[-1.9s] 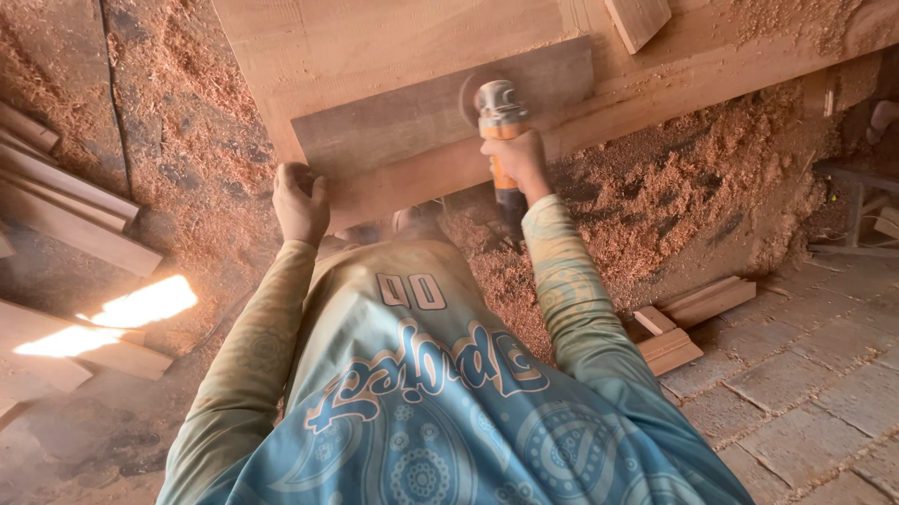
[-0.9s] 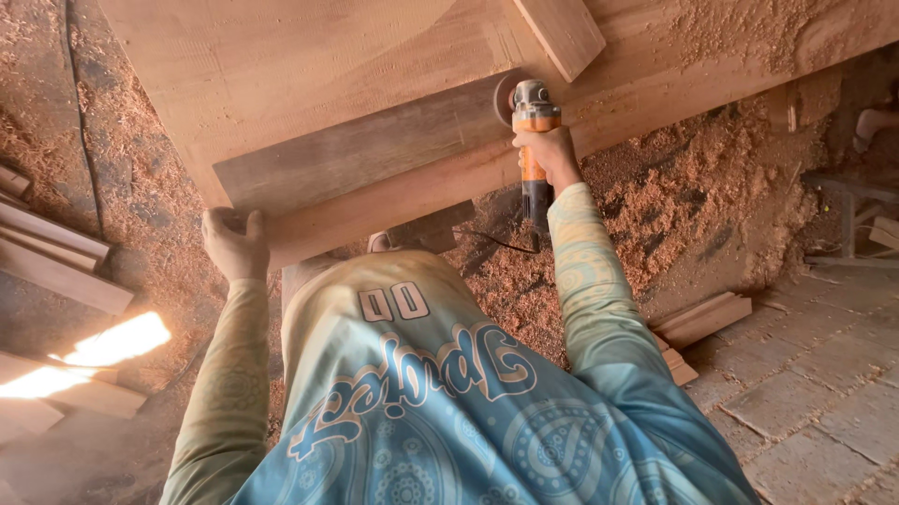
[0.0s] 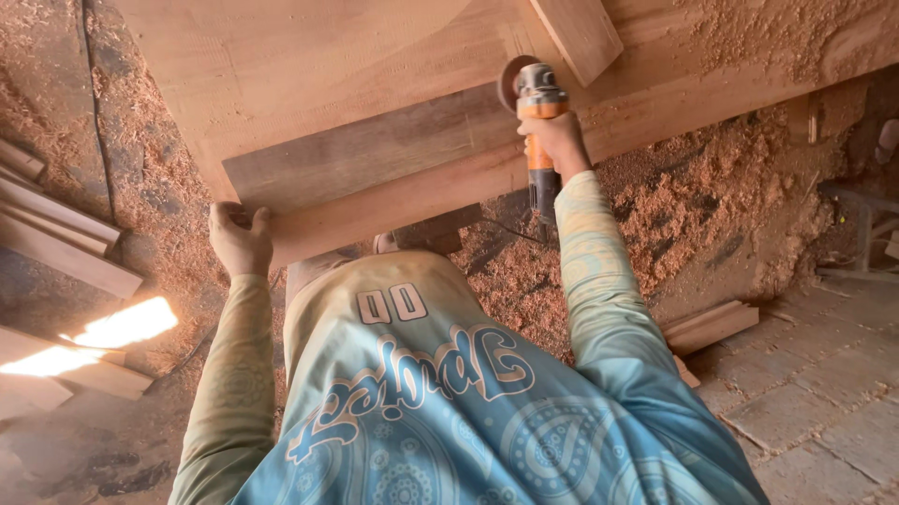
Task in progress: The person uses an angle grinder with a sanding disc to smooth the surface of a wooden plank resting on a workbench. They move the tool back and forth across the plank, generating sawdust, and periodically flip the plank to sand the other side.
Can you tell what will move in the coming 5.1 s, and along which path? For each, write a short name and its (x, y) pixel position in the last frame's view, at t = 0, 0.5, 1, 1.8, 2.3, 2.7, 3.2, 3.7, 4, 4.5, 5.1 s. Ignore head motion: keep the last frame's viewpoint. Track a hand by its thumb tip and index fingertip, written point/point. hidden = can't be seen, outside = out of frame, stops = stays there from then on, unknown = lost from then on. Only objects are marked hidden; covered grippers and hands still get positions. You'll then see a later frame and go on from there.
orange angle grinder with sanding disc: (542, 114) (485, 123) (386, 142) (529, 119) (556, 117) (525, 147) (508, 141) (487, 148) (565, 156) (530, 160) (441, 171)
right hand: (521, 128)/(526, 116) (465, 139)/(470, 130) (373, 166)/(388, 160) (510, 137)/(515, 127) (532, 136)/(537, 126) (506, 161)/(513, 150) (488, 159)/(494, 149) (475, 164)/(482, 157) (534, 171)/(539, 160) (514, 177)/(519, 169) (432, 191)/(447, 181)

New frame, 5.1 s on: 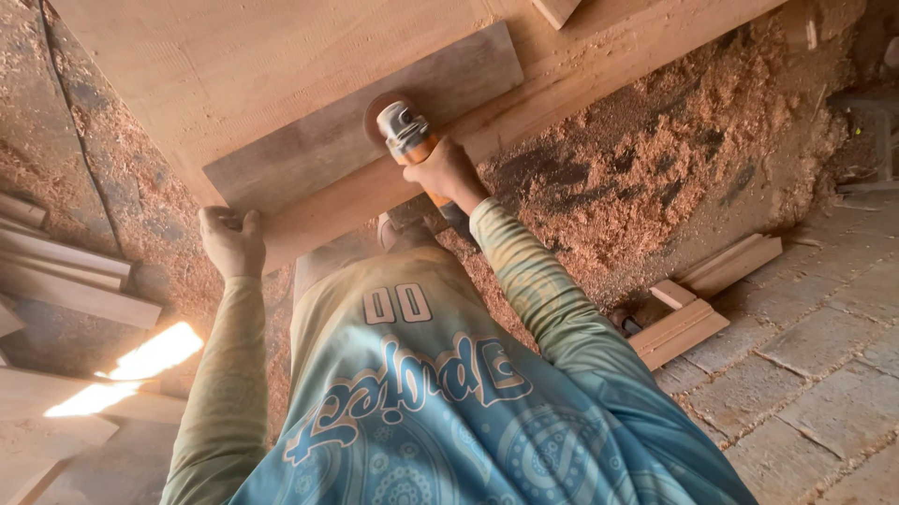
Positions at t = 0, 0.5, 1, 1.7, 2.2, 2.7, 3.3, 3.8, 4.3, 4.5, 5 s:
orange angle grinder with sanding disc: (417, 151) (535, 117) (493, 127) (493, 114) (538, 86) (493, 102) (398, 142) (543, 113) (508, 122) (448, 139) (257, 208)
left hand: (252, 215)/(229, 212) (250, 219)/(230, 215) (255, 216)/(233, 213) (254, 221)/(234, 217) (254, 223)/(234, 221) (257, 224)/(235, 221) (255, 213)/(235, 211) (259, 224)/(238, 222) (266, 220)/(247, 217) (257, 224)/(237, 222) (325, 248)/(321, 231)
right hand: (412, 173)/(426, 161) (522, 135)/(528, 124) (476, 149)/(481, 138) (481, 135)/(486, 122) (522, 105)/(526, 93) (474, 118)/(479, 109) (395, 163)/(406, 151) (529, 126)/(533, 116) (489, 141)/(493, 129) (434, 160)/(437, 150) (250, 232)/(268, 217)

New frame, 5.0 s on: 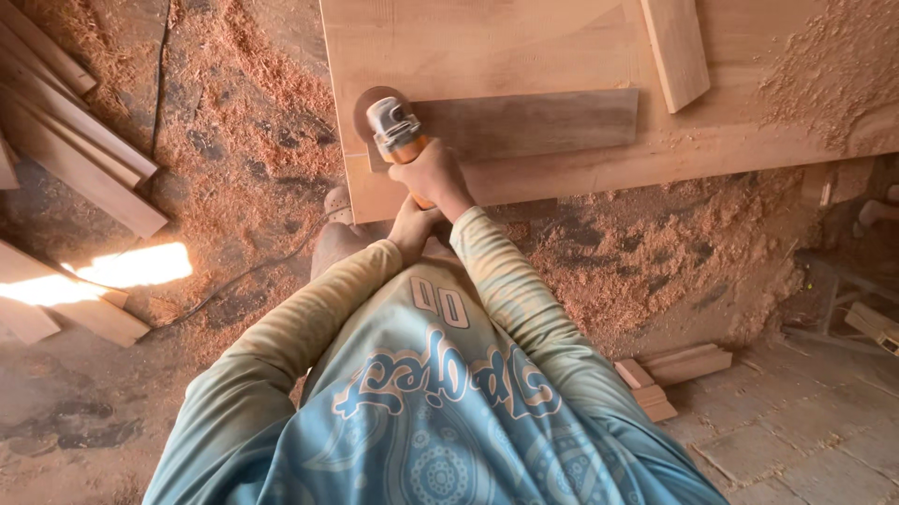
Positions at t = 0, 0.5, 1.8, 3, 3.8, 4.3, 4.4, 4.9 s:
orange angle grinder with sanding disc: (406, 149) (447, 145) (510, 126) (465, 131) (598, 164) (483, 145) (463, 152) (421, 178)
left hand: (452, 208)/(444, 192) (496, 198)/(493, 198) (536, 194)/(529, 179) (506, 193)/(502, 184) (604, 229)/(598, 215) (516, 213)/(511, 200) (502, 213)/(496, 198) (469, 231)/(466, 216)
right hand: (396, 168)/(411, 161) (441, 168)/(458, 155) (492, 141)/(498, 140) (451, 151)/(464, 144) (576, 170)/(580, 162) (466, 166)/(473, 160) (448, 169)/(457, 164) (411, 197)/(425, 189)

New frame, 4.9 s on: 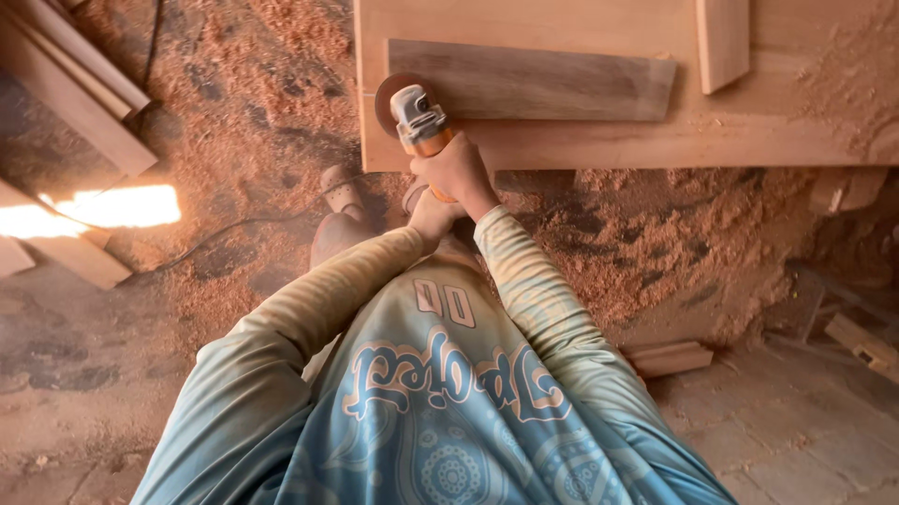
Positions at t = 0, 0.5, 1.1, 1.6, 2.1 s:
orange angle grinder with sanding disc: (431, 143) (544, 154) (603, 120) (511, 113) (453, 118)
left hand: (476, 204)/(474, 189) (563, 223)/(558, 214) (604, 194)/(595, 187) (532, 188)/(526, 175) (485, 190)/(481, 172)
right hand: (418, 162)/(433, 155) (525, 170)/(534, 162) (578, 132)/(583, 127) (490, 127)/(496, 123) (433, 136)/(445, 131)

